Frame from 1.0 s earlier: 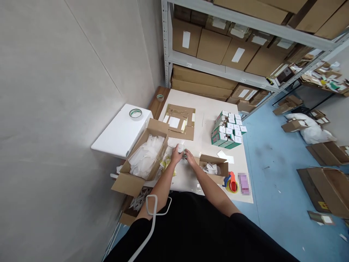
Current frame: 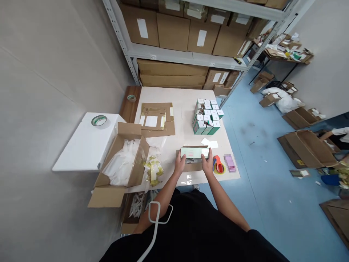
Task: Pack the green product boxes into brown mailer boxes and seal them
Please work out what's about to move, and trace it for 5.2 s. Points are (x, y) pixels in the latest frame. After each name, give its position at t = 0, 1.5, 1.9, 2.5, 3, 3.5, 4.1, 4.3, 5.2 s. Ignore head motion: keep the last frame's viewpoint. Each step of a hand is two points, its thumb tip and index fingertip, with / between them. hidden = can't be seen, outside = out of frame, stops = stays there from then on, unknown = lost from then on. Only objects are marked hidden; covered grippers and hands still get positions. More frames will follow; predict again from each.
small brown mailer box: (194, 162) (198, 171) (164, 185) (146, 192) (146, 192) (169, 177) (204, 158) (206, 154) (198, 154)
green product box: (195, 153) (192, 173) (165, 184) (154, 185) (154, 185) (170, 175) (198, 160) (200, 155) (198, 156)
piece of white packing filler: hidden hidden hidden (134, 164) (128, 162) (166, 159) (210, 156) hidden hidden
left hand: (184, 154)/(181, 147) (189, 180)/(189, 180) (166, 193)/(168, 190) (152, 200)/(153, 198) (151, 199)/(153, 197) (169, 186)/(170, 185) (194, 167)/(194, 167) (195, 162)/(194, 161) (190, 170)/(189, 154)
right hand: (203, 154)/(210, 147) (201, 166)/(196, 159) (165, 174)/(159, 166) (136, 168)/(132, 163) (129, 163)/(127, 162) (170, 162)/(164, 157) (212, 158)/(207, 153) (216, 158)/(212, 153) (206, 164)/(208, 155)

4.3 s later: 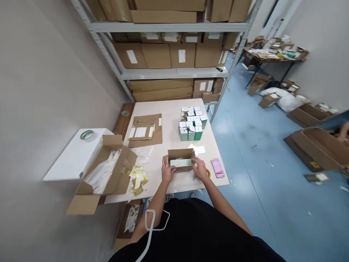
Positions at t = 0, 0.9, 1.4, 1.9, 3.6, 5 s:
small brown mailer box: (181, 160) (176, 161) (176, 161) (176, 159) (182, 161) (174, 163)
orange and blue tape dispenser: (208, 170) (208, 170) (208, 170) (208, 170) (202, 170) (182, 161)
left hand: (175, 169)/(175, 169) (172, 178)/(172, 162) (172, 177)/(173, 164) (171, 167)/(170, 158) (175, 177)/(175, 159) (174, 161)/(176, 156)
right hand: (193, 164)/(190, 159) (187, 171)/(190, 162) (186, 175)/(191, 164) unknown

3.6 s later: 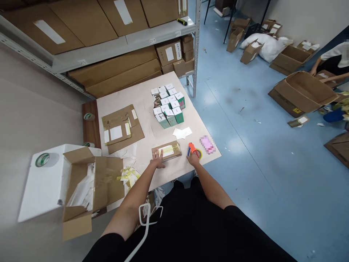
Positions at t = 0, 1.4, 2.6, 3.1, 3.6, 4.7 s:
small brown mailer box: (167, 151) (166, 155) (161, 158) stops
orange and blue tape dispenser: (193, 151) (168, 151) (167, 153) (167, 153) hidden (155, 151)
left hand: (167, 168)/(162, 150) (160, 154)/(161, 148) (156, 151)/(158, 151) (158, 151)/(159, 154) (149, 147)/(150, 146) (134, 156)/(139, 158)
right hand: (186, 155)/(190, 151) (163, 158)/(166, 154) (164, 163)/(166, 157) (165, 164)/(166, 157) unknown

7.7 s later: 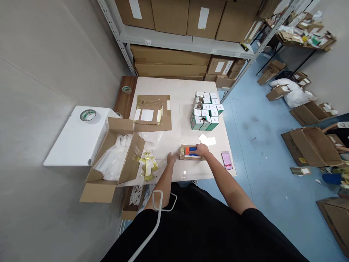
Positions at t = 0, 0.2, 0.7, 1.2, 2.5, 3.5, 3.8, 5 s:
small brown mailer box: (188, 154) (190, 154) (193, 154) (195, 154) (179, 152) (191, 154) (191, 154) (186, 156)
orange and blue tape dispenser: (191, 151) (191, 151) (198, 151) (216, 152) (186, 147) (206, 151) (215, 153) (187, 153)
left hand: (178, 152)/(174, 151) (179, 150)/(180, 151) (182, 150)/(183, 151) (181, 149)/(182, 151) (176, 142)/(174, 140) (181, 146)/(182, 147) (181, 146)/(181, 146) (178, 150)/(176, 146)
right hand: (189, 153)/(196, 150) (190, 151)/(195, 150) (197, 152)/(203, 149) (214, 152)/(220, 152) (185, 147)/(193, 147) (203, 151)/(210, 152) (213, 153)/(219, 155) (185, 153)/(193, 152)

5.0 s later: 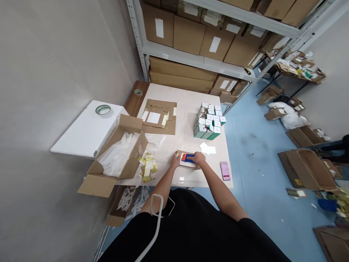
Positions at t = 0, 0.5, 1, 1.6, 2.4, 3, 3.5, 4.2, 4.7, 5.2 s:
small brown mailer box: (188, 160) (195, 162) (195, 161) (194, 160) (178, 157) (190, 158) stops
orange and blue tape dispenser: (188, 158) (199, 160) (211, 163) (219, 168) (182, 155) (197, 154) (213, 160) (207, 167) (214, 168) (212, 168)
left hand: (179, 154)/(177, 151) (187, 153)/(184, 151) (188, 154)/(185, 151) (186, 154)/(183, 151) (175, 147)/(174, 144) (186, 148)/(186, 146) (186, 148)/(185, 146) (185, 148)/(185, 147) (185, 147)/(184, 146) (186, 146)/(187, 147)
right hand: (187, 158)/(194, 158) (198, 160)/(204, 161) (211, 164)/(217, 166) (219, 168)/(225, 170) (181, 154)/(188, 154) (197, 155)/(203, 155) (212, 160)/(218, 162) (208, 166)/(212, 166) (208, 161)/(207, 159) (196, 154)/(201, 151)

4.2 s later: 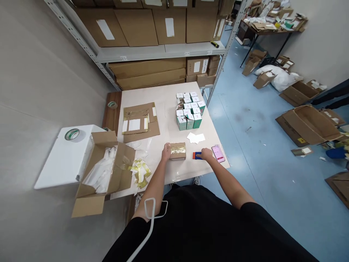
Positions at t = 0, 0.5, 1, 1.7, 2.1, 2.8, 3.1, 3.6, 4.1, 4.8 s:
small brown mailer box: (177, 151) (177, 151) (177, 150) (177, 139) (175, 146) stops
white label sheet: (200, 138) (200, 138) (200, 138) (200, 138) (200, 138) (195, 138) (195, 136) (204, 138) (204, 130) (181, 135)
left hand: (169, 144)/(170, 143) (169, 144)/(169, 143) (170, 143)/(171, 143) (175, 145)/(175, 141) (177, 153)/(175, 146) (176, 154)/(173, 148) (178, 151)/(175, 146) (200, 139)/(196, 139) (200, 136)/(196, 133) (183, 137)/(182, 135)
right hand: (197, 155)/(201, 153) (195, 150)/(195, 148) (181, 147)/(187, 142) (188, 144)/(192, 137) (194, 140)/(197, 137) (199, 139)/(199, 138) (201, 137)/(200, 140) (211, 135)/(216, 139) (214, 129)/(212, 131) (195, 136)/(192, 137)

